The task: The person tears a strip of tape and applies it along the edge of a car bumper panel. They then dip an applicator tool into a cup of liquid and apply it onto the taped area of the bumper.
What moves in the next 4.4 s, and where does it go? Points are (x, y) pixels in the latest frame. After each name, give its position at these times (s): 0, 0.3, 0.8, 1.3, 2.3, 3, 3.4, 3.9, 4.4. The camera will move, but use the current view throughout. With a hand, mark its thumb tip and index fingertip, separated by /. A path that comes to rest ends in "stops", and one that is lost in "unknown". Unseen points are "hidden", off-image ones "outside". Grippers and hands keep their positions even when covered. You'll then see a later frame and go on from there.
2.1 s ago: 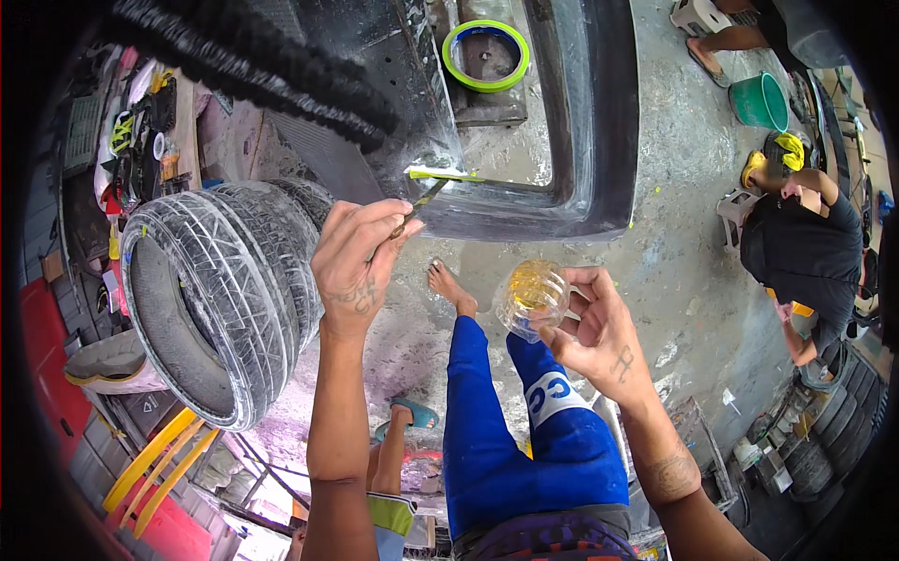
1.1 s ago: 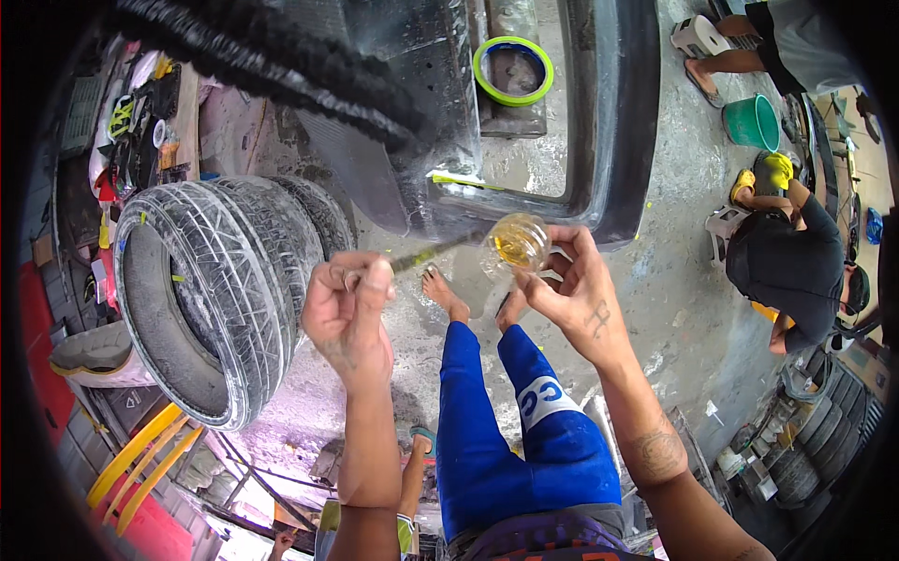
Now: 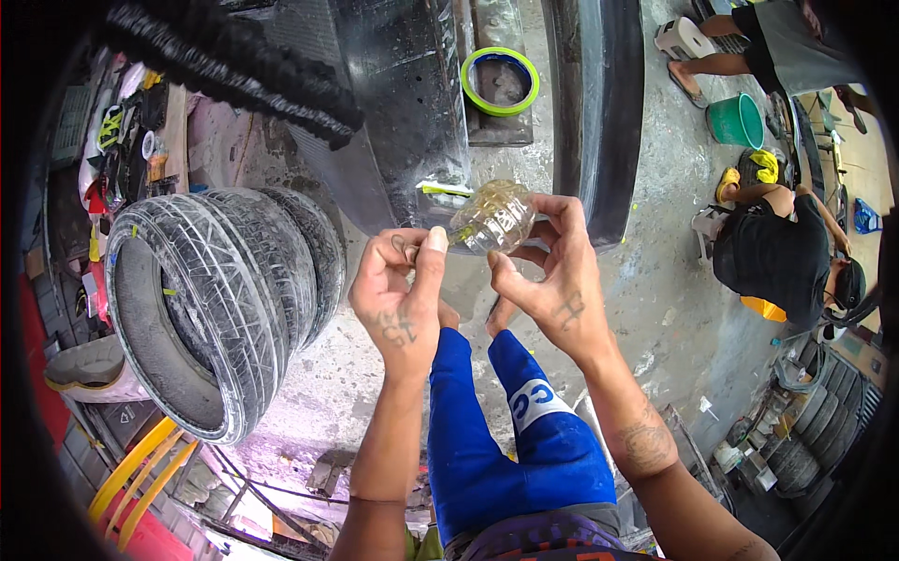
clear plastic cup: (493, 217) (502, 208) (528, 193) (539, 216) (574, 301) stops
thin metal applicator tool: (452, 238) (441, 229) (409, 223) (423, 216) (414, 216) (412, 216) (423, 219) stops
left hand: (435, 239)/(423, 258) (406, 225)/(404, 242) (373, 227)/(370, 246) (400, 222)/(391, 246) (396, 225)/(385, 245) (396, 231)/(383, 249) (413, 235)/(400, 246) stops
right hand: (495, 256)/(530, 206) (499, 238)/(531, 198) (525, 217)/(552, 191) (544, 240)/(563, 208) (577, 329)/(591, 289) (574, 326)/(588, 287) unknown

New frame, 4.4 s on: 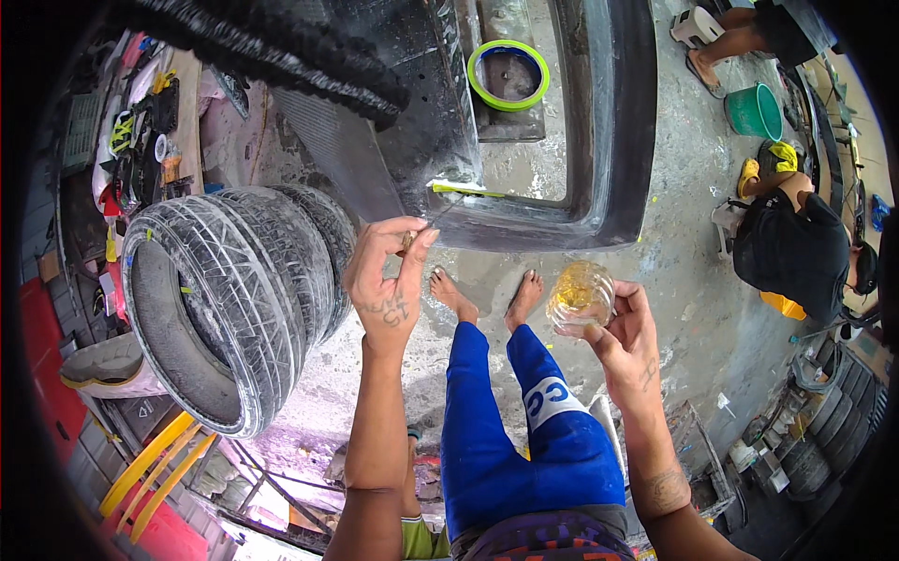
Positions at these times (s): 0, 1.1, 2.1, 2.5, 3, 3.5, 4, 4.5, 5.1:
clear plastic cup: (582, 297) (524, 237) (510, 206) (535, 216) (579, 265) (580, 268) (578, 270) (577, 267) (554, 262)
thin metal applicator tool: (434, 219) (414, 261) (406, 231) (411, 218) (425, 212) (415, 216) (416, 213) (415, 212) (403, 217)
left hand: (426, 234)/(414, 241) (355, 268)/(350, 283) (364, 236)/(363, 246) (383, 223)/(377, 247) (400, 224)/(387, 248) (391, 226)/(381, 250) (394, 226)/(380, 249) (387, 223)/(377, 243) (370, 226)/(364, 242)
right hand: (583, 327)/(599, 287) (526, 273)/(549, 233) (511, 230)/(540, 203) (548, 241)/(555, 214) (586, 286)/(601, 255) (589, 291)/(604, 258) (584, 296)/(600, 261) (584, 288)/(597, 257) (562, 280)/(576, 251)

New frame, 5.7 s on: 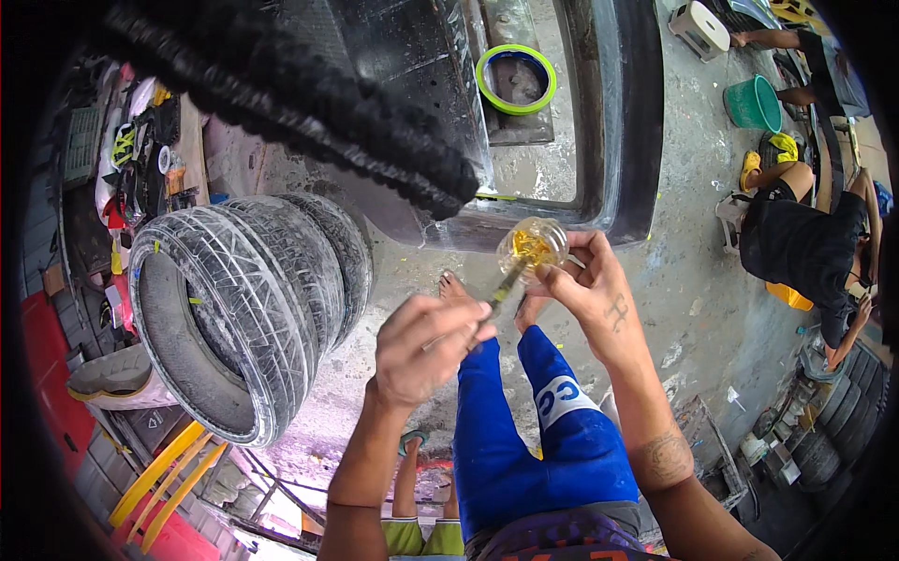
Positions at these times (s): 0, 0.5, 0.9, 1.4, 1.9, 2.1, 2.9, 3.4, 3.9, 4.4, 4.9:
clear plastic cup: (534, 251) (581, 255) (567, 321) (574, 322) (573, 321) (572, 321) (572, 320) (572, 319) (572, 319) (569, 315) (531, 267)
thin metal applicator tool: (500, 296) (436, 269) (421, 223) (426, 217) (437, 217) (437, 217) (434, 218) (444, 216) (435, 217) (435, 226) (502, 306)
left hand: (480, 323)/(459, 327) (414, 284)/(405, 291) (392, 232)/(389, 252) (397, 222)/(391, 240) (410, 220)/(399, 237) (412, 221)/(401, 237) (406, 224)/(397, 239) (416, 219)/(403, 237) (409, 219)/(399, 238) (402, 233)/(391, 249) (476, 347)/(469, 352)
right hand: (543, 270)/(558, 244) (599, 269)/(596, 250) (578, 337)/(589, 305) (586, 342)/(593, 309) (582, 342)/(592, 309) (583, 342)/(593, 309) (582, 340)/(592, 308) (583, 341)/(591, 307) (583, 341)/(593, 306) (577, 335)/(588, 301) (543, 286)/(556, 256)

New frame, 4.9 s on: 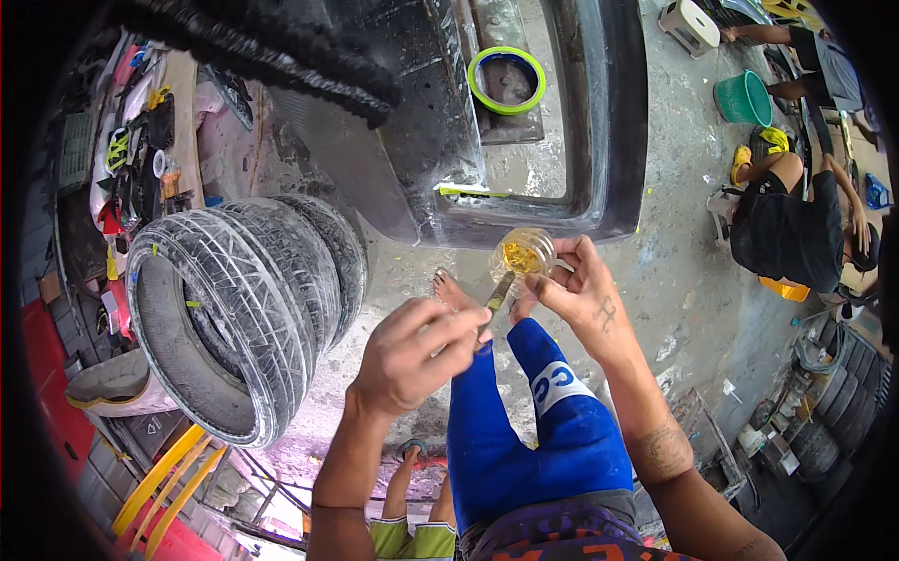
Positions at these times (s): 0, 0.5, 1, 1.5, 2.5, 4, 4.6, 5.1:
clear plastic cup: (523, 261) (543, 247) (518, 305) (522, 303) (527, 306) stops
thin metal applicator tool: (496, 299) (410, 244) (420, 210) (430, 210) (433, 213) (455, 220) stops
left hand: (471, 339)/(465, 344) (384, 254)/(374, 263) (390, 213)/(384, 227) (402, 213)/(394, 226) (410, 220)/(399, 235) (440, 236)/(429, 240) stops
right hand: (534, 279)/(548, 250) (556, 260)/(559, 241) (525, 324)/(542, 293) (528, 325)/(544, 292) (533, 326)/(549, 294) (538, 330)/(570, 271) (538, 326)/(553, 292) (538, 326)/(554, 293)

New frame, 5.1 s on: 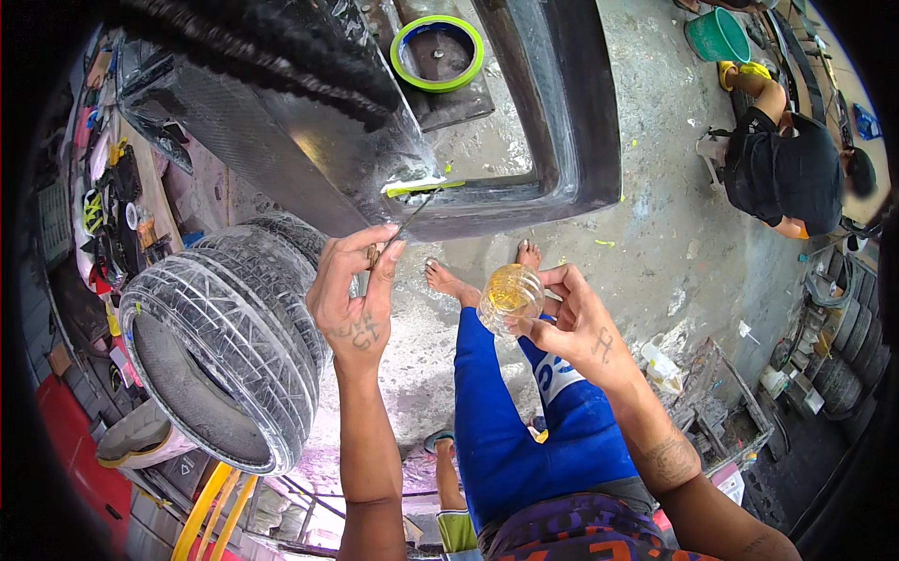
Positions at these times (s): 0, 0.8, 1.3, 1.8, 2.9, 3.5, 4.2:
clear plastic cup: (510, 299) (503, 288) (471, 274) (465, 274) (509, 260) (500, 233) (517, 272)
thin metal applicator tool: (406, 222) (380, 276) (401, 321) (405, 321) (447, 294) (415, 274) (397, 222)
left hand: (395, 245)/(381, 256) (343, 295)/(335, 309) (375, 340)/(346, 356) (388, 336)/(361, 357) (421, 302)/(405, 327) (378, 286)/(367, 296) (375, 243)/(363, 263)
right hand: (523, 324)/(537, 282) (512, 313)/(528, 272) (478, 299)/(499, 256) (471, 303)/(495, 258) (518, 287)/(539, 243) (518, 256)/(528, 223) (530, 296)/(543, 258)

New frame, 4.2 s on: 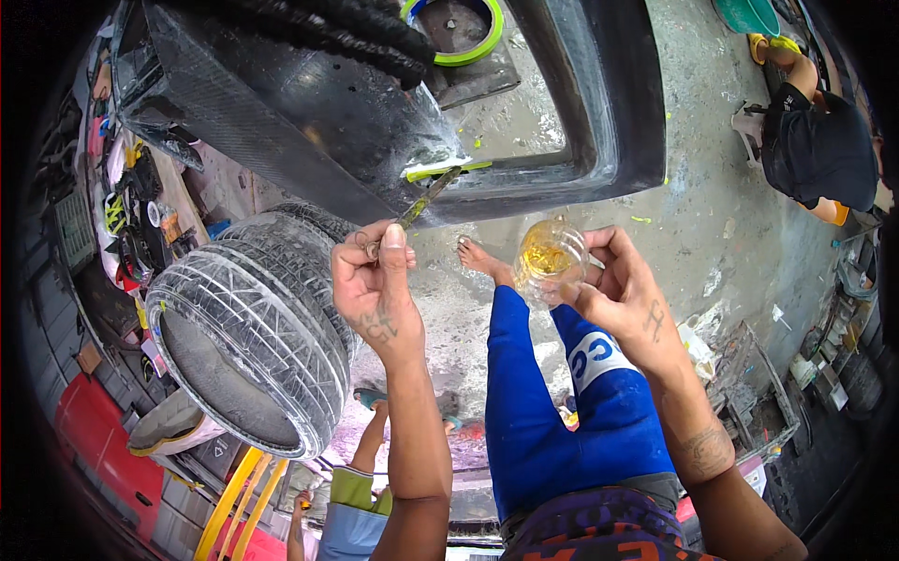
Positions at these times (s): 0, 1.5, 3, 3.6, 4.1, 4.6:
clear plastic cup: (551, 261) (552, 265) (593, 385) (562, 382) (562, 376) (559, 375)
thin metal applicator tool: (417, 209) (398, 217) hidden hidden hidden hidden
left hand: (394, 232)/(383, 254) (377, 242)/(368, 262) (478, 329)/(467, 291) (405, 201)/(421, 170) (401, 204)/(420, 180) (400, 214)/(420, 183)
right hand: (564, 289)/(578, 245) (564, 293)/(579, 251) (623, 408)/(600, 346) (589, 410)/(576, 353) (587, 406)/(576, 345) (586, 408)/(576, 345)

